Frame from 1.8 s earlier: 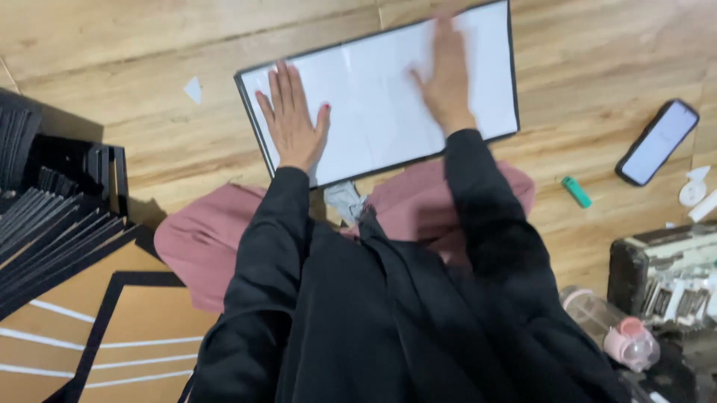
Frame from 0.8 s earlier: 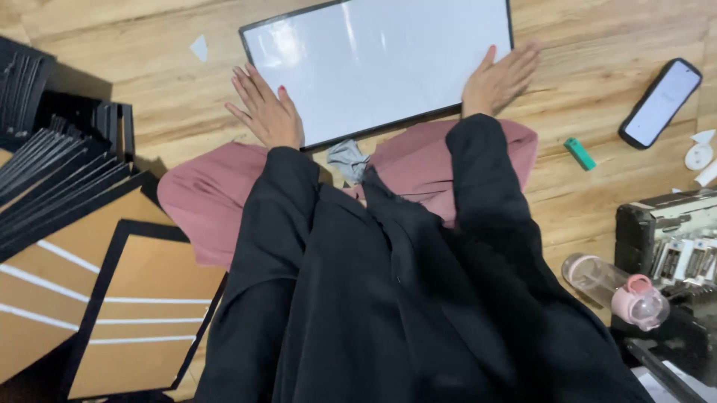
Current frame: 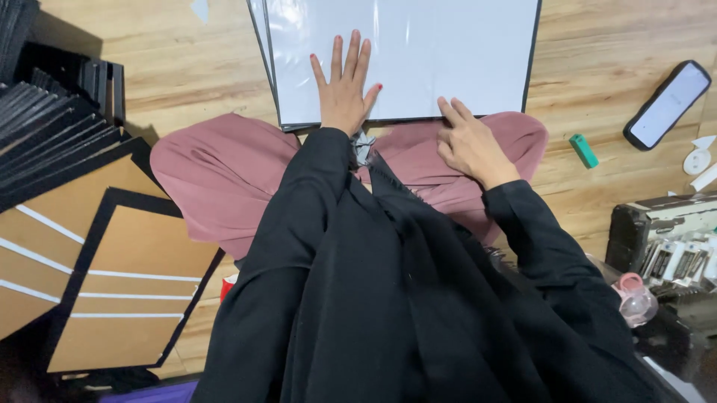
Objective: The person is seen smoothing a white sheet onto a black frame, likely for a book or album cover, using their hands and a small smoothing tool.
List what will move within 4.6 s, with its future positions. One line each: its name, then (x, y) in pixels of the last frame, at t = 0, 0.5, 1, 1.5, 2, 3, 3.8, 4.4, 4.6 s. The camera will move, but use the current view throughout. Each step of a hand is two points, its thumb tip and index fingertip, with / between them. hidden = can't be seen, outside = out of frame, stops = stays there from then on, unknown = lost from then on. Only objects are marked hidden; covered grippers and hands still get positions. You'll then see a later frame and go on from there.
white-lined board with black border: (401, 47) (385, 26) stops
small crumpled grey cloth: (361, 149) (361, 149) (361, 149) (361, 149) (337, 139) (389, 27) (401, 54) (420, 82) (414, 66)
left hand: (380, 81)/(369, 41) (365, 58)/(343, 13) (410, 59)/(417, 22) (406, 65)/(418, 27) (312, 38)/(310, 21) (333, 43)/(330, 5) (334, 42)/(332, 3) (335, 42)/outside (336, 46)/(335, 5)
right hand: (441, 140)/(449, 147) (447, 38)/(473, 0) (440, 107)/(420, 73) (404, 145)/(394, 131) (337, 148)/(325, 137) (398, 27)/(383, 18) (405, 61)/(402, 63) (427, 62)/(423, 64) unknown

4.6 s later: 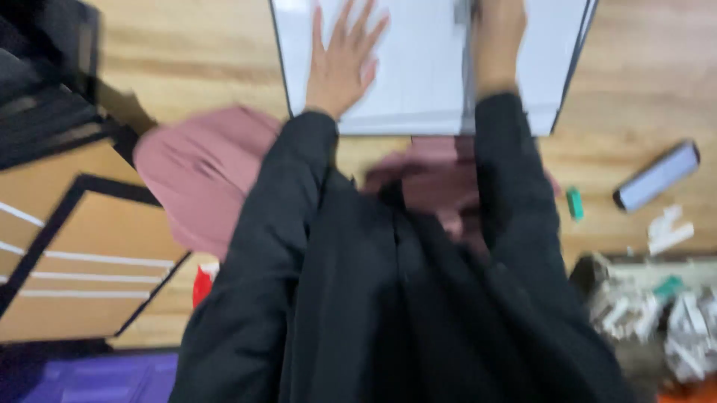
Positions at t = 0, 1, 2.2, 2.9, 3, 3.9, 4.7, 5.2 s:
small crumpled grey cloth: (445, 80) outside hidden outside (562, 12) (511, 100) (452, 106) (463, 100)
left hand: (373, 49)/(385, 6) (377, 45)/outside (367, 40)/outside (416, 58)/(423, 5) (417, 57)/(425, 5) (421, 54)/(430, 0) stops

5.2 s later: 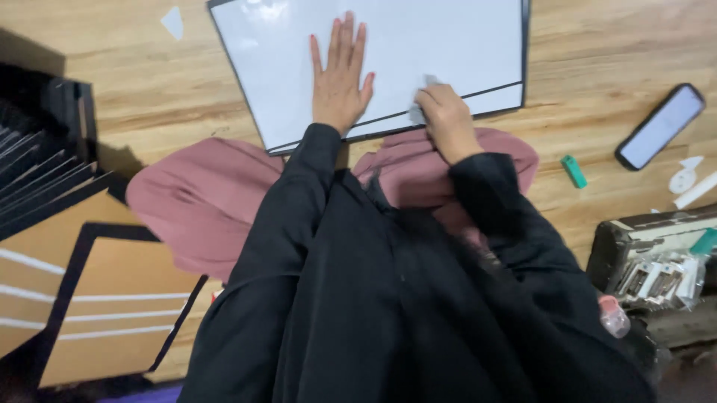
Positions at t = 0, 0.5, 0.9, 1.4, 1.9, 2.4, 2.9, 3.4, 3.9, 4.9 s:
small crumpled grey cloth: (421, 103) (432, 123) (430, 121) (421, 96) (399, 126) (398, 136) (270, 99) (301, 30) (268, 82) outside
left hand: (372, 69)/(363, 25) (373, 69)/(364, 25) (372, 64)/(362, 26) (373, 63)/(362, 27) (369, 66)/(362, 25) (365, 66)/(355, 25) (379, 137)/(369, 105) (390, 134)/(381, 98) (357, 131)/(368, 100) (379, 145)/(361, 99)
right hand: (424, 102)/(417, 99) (439, 118)/(433, 117) (438, 113)/(433, 111) (431, 99)/(424, 100) (398, 124)/(400, 120) (404, 126)/(399, 125) (300, 108)/(304, 93) (308, 35)/(294, 21) (234, 9)/(234, 9) outside

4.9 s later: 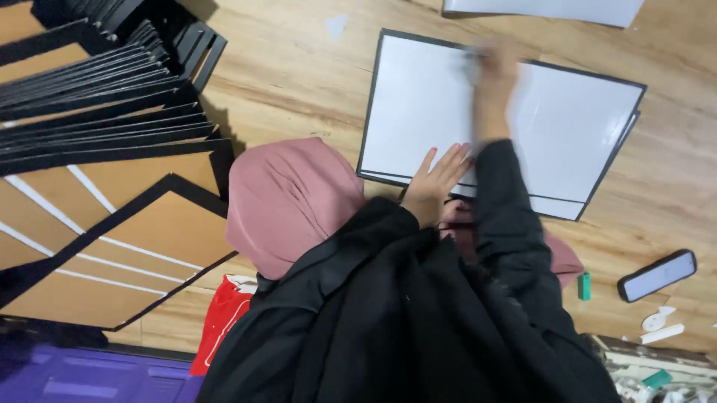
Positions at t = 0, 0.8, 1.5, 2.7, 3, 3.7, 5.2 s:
white-lined board with black border: (493, 123) (493, 123) (499, 141) (499, 148) stops
small crumpled grey cloth: (475, 62) (631, 91) (515, 169) (523, 172) (521, 207) (532, 195) (464, 197)
left hand: (461, 202)/(469, 160) (474, 155)/(497, 123) (469, 161)/(493, 133) (477, 171)/(494, 137) (476, 173)/(492, 136) (476, 173)/(491, 135) (469, 162)/(482, 129)
right hand: (473, 59)/(482, 46) (643, 91)/(645, 91) (525, 173)/(525, 170) (533, 168)/(533, 167) (536, 205)/(530, 206) (541, 202)/(535, 198) (476, 195)/(474, 184)

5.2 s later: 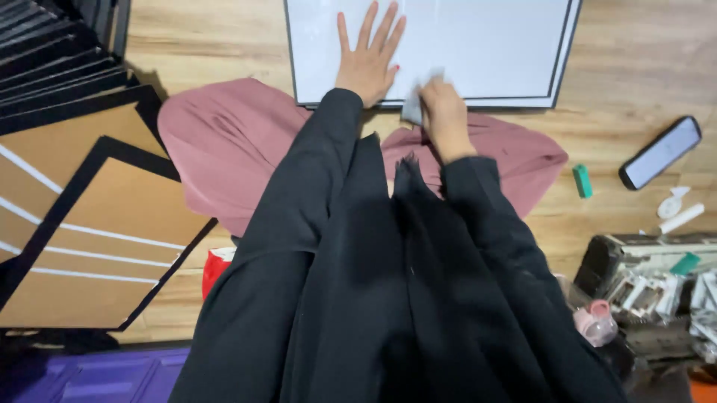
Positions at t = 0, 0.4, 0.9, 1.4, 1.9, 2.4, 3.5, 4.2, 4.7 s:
small crumpled grey cloth: (416, 104) (443, 52) (461, 50) (460, 66) (469, 49) (473, 88) (400, 59) (391, 144) (547, 103)
left hand: (406, 59)/(408, 15) (414, 71)/(409, 15) (413, 71)/(410, 14) (411, 71)/(409, 15) (412, 72)/(409, 15) (412, 71)/(411, 15) (390, 41)/(399, 2) (399, 43)/(414, 6) (466, 76)/(487, 40)
right hand: (427, 98)/(422, 86) (453, 39)/(457, 43) (473, 42)/(471, 36) (473, 69)/(470, 75) (480, 47)/(478, 40) (489, 86)/(480, 93) (412, 61)/(411, 54) (407, 116)/(403, 111) (554, 108)/(552, 101)

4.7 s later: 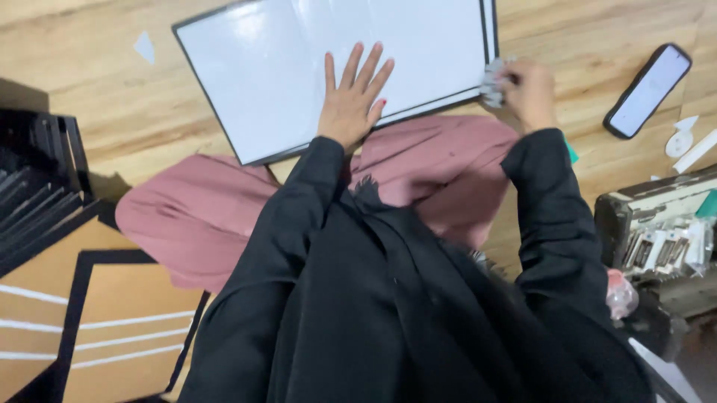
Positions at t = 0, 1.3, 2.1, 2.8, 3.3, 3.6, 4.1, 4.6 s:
white-lined board with black border: (342, 65) (357, 40) (353, 42) (353, 42) (353, 42) (353, 42) (353, 42) hidden
small crumpled grey cloth: (494, 83) (528, 73) (299, 56) (293, 50) (351, 161) (349, 138) (370, 196) (370, 196)
brown board with black border and three white strips: (132, 336) (132, 336) (132, 336) (132, 336) (132, 336) (145, 338) (228, 225) (340, 74)
left hand: (386, 94)/(392, 57) (241, 93)/(199, 62) (240, 118)/(203, 58) (237, 108)/(213, 60) (90, 203)/(53, 188) (127, 301)/(81, 314) unknown
right hand: (503, 86)/(498, 79) (513, 48)/(519, 58) (291, 71)/(272, 64) (283, 78)/(273, 76) (335, 195)/(334, 169) (307, 174)/(310, 159) (288, 235)/(284, 182) (477, 37)/(491, 20)

